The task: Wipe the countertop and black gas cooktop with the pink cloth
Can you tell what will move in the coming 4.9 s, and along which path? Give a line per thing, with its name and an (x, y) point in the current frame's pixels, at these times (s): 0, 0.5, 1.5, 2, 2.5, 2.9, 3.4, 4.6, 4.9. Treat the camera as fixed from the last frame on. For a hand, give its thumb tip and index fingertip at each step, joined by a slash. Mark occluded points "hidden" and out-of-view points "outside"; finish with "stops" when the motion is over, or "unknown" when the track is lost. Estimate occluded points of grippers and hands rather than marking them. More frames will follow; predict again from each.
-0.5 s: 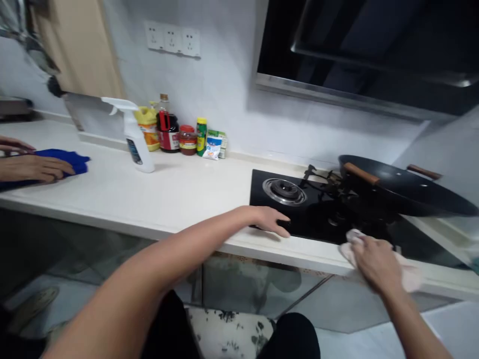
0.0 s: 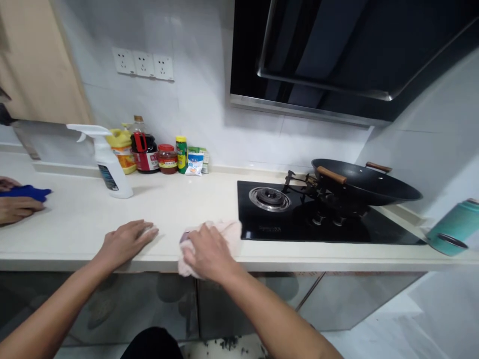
pink cloth: (211, 245) (211, 248) (229, 250) (237, 250) (209, 241) (200, 239) (198, 236) (207, 227) (206, 226)
left hand: (154, 231)/(152, 227) (149, 220)/(144, 221) (152, 229)/(146, 225) (150, 230)/(145, 226) (168, 206)/(151, 184) (190, 184)/(175, 163) (200, 198)/(198, 177) (211, 223)/(216, 208) (209, 213)/(212, 206)
right hand: (186, 250)/(189, 239) (195, 273)/(196, 253) unknown

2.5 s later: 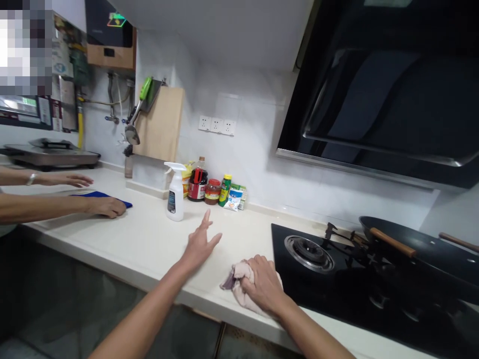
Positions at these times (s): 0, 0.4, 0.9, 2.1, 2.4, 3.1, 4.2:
pink cloth: (247, 284) (238, 279) (235, 275) (245, 267) (245, 265) (245, 259) (240, 265)
left hand: (217, 235)/(208, 212) (237, 218)/(227, 197) (241, 234)/(243, 213) (251, 263)/(255, 248) (250, 252)/(250, 245) (237, 243)/(239, 242) (249, 244)/(251, 245)
right hand: (246, 279)/(244, 271) (241, 272)/(238, 268) (241, 281)/(237, 268) (252, 274)/(250, 258) (255, 271)/(247, 258) (263, 267)/(255, 249) (261, 255)/(262, 258)

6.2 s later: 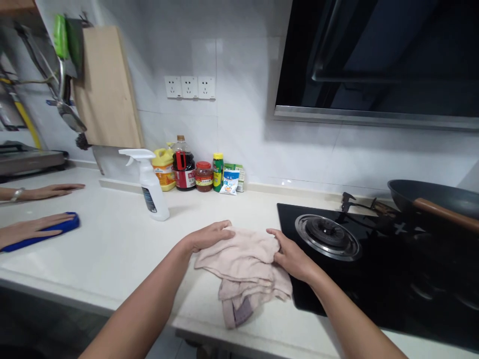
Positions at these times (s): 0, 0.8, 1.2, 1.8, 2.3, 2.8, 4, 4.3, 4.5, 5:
pink cloth: (243, 267) (251, 259) (268, 264) (300, 316) outside (240, 276) (208, 293) (208, 286) (203, 291) (200, 287)
left hand: (236, 235)/(231, 237) (238, 245)/(237, 236) (257, 273)/(249, 242) outside/(293, 294) outside/(276, 350) (224, 249)/(221, 235) (233, 304)/(232, 275) (235, 295)/(229, 266) (229, 301)/(224, 270) (226, 299)/(219, 265)
right hand: (276, 254)/(266, 232) (287, 227)/(279, 224) (304, 214)/(296, 210) (333, 244)/(320, 237) (370, 299)/(354, 293) (287, 243)/(281, 232) (338, 316)/(326, 293) (298, 340)/(284, 325) (339, 336)/(324, 323) (352, 316)/(344, 301)

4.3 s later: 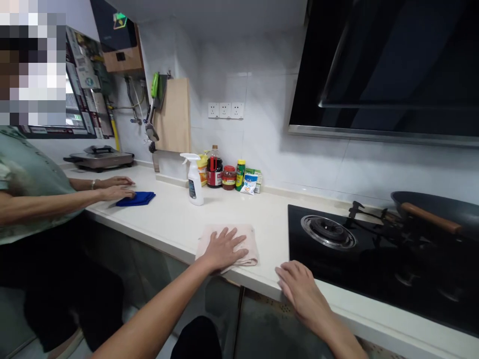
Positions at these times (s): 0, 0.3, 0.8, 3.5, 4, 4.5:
pink cloth: (231, 245) (228, 247) (226, 244) (333, 212) (298, 205) (294, 223)
left hand: (248, 251)/(245, 237) (244, 254)/(242, 239) (242, 253)/(238, 235) (351, 216)/(346, 210) (312, 207)/(306, 203) (313, 228)/(308, 220)
right hand: (287, 277)/(280, 270) (317, 283)/(309, 277) (333, 281)/(332, 274) unknown

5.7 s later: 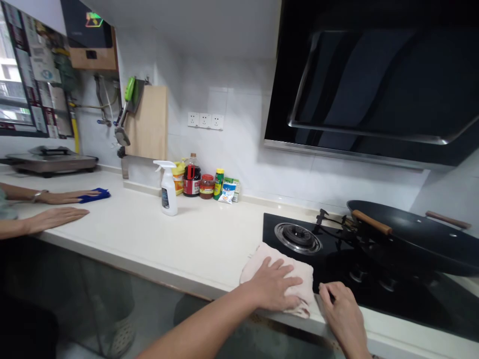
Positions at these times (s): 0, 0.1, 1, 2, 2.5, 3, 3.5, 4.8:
pink cloth: (278, 279) (277, 279) (280, 278) (272, 276) (273, 277) (273, 277) (273, 278) (323, 260)
left hand: (304, 305)/(304, 282) (304, 305)/(303, 282) (305, 305)/(301, 274) (206, 256)/(204, 245) (207, 256)/(202, 240) (197, 242)/(183, 223) (205, 256)/(203, 239) (202, 255)/(201, 246)
right hand: (321, 287)/(321, 295) (321, 287)/(321, 293) (318, 288)/(316, 284) (274, 284)/(273, 271) (275, 283)/(275, 274) (276, 283)/(276, 274) (276, 284)/(276, 274) (324, 255)/(321, 251)

